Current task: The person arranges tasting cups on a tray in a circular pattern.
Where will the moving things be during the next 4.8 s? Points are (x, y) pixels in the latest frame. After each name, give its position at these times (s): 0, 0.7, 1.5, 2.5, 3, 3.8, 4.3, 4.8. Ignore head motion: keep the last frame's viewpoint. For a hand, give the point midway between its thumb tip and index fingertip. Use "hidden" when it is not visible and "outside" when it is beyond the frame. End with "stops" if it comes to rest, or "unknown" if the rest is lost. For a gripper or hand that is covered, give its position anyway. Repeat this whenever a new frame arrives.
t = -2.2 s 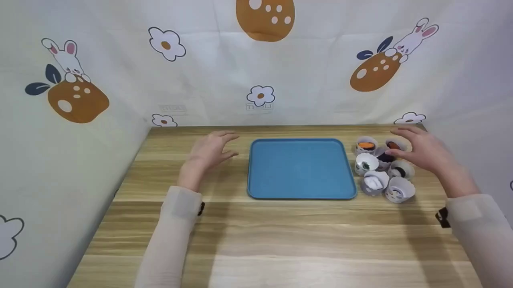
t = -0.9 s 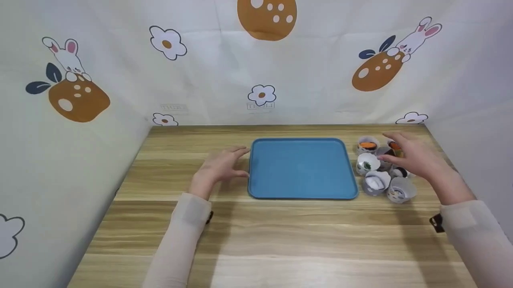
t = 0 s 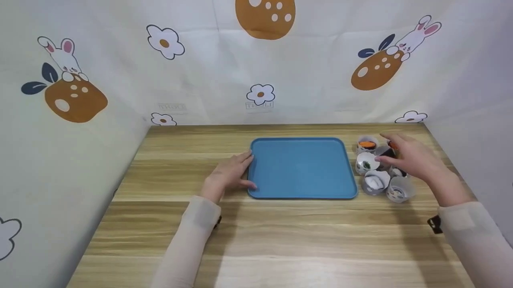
right hand: (375, 148) (376, 150) (379, 152) (390, 158) (396, 160) (406, 165) stops

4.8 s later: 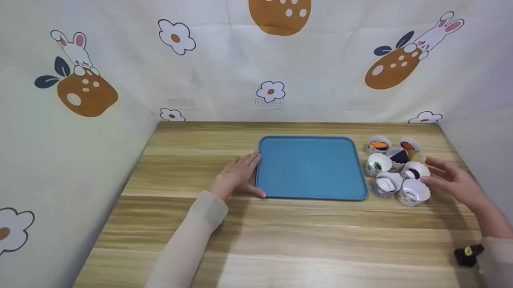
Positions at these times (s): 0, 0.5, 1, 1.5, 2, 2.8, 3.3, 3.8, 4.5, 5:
white paper cup with nori-banded sushi: (415, 172) (415, 172) (415, 172) (416, 172) (417, 173) (424, 172) (429, 169) (429, 162) (408, 150) (387, 143)
right hand: (422, 170) (418, 173) (418, 175) (416, 175) (415, 177) (421, 175) (428, 171) (428, 164) (405, 152) (384, 146)

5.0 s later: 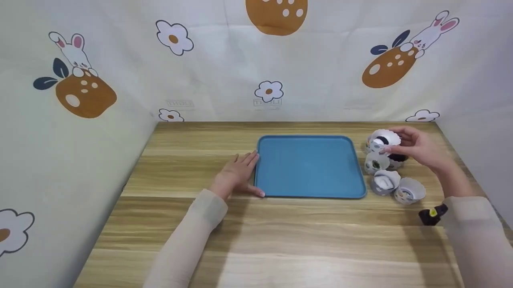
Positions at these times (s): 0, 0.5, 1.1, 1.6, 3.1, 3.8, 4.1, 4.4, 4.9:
white paper cup with nori-banded sushi: (384, 142) (366, 138) (350, 135) (337, 136) (310, 136) (306, 138) stops
right hand: (382, 144) (364, 139) (347, 137) (335, 137) (309, 137) (305, 139) stops

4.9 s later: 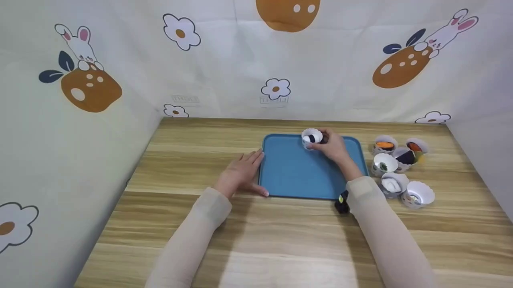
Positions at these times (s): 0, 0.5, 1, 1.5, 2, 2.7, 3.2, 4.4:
right hand: (310, 140) (311, 140) (316, 139) (323, 139) (325, 139) (330, 145) (339, 149) (390, 158)

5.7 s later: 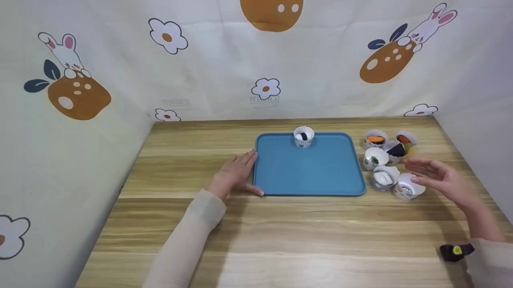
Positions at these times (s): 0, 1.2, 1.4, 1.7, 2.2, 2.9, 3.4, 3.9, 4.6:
white paper cup with pale food: (409, 187) (409, 187) (409, 187) (411, 188) (411, 188) (411, 183) (402, 175) (384, 168) (374, 160)
right hand: (408, 171) (404, 186) (404, 189) (405, 190) (406, 189) (407, 185) (397, 177) (382, 169) (370, 162)

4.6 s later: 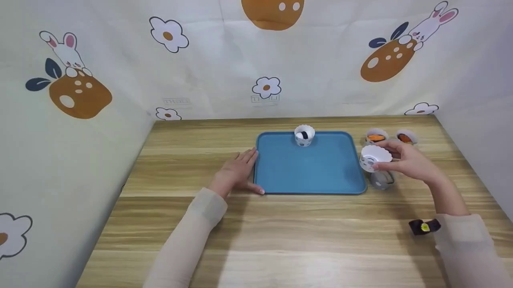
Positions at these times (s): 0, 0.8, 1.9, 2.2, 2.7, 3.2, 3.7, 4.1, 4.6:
white paper cup with pale food: (375, 158) (358, 152) (341, 145) (337, 144) (332, 143) (329, 142) (326, 142) stops
right hand: (370, 160) (353, 153) (337, 145) (333, 144) (329, 143) (326, 142) (324, 142) stops

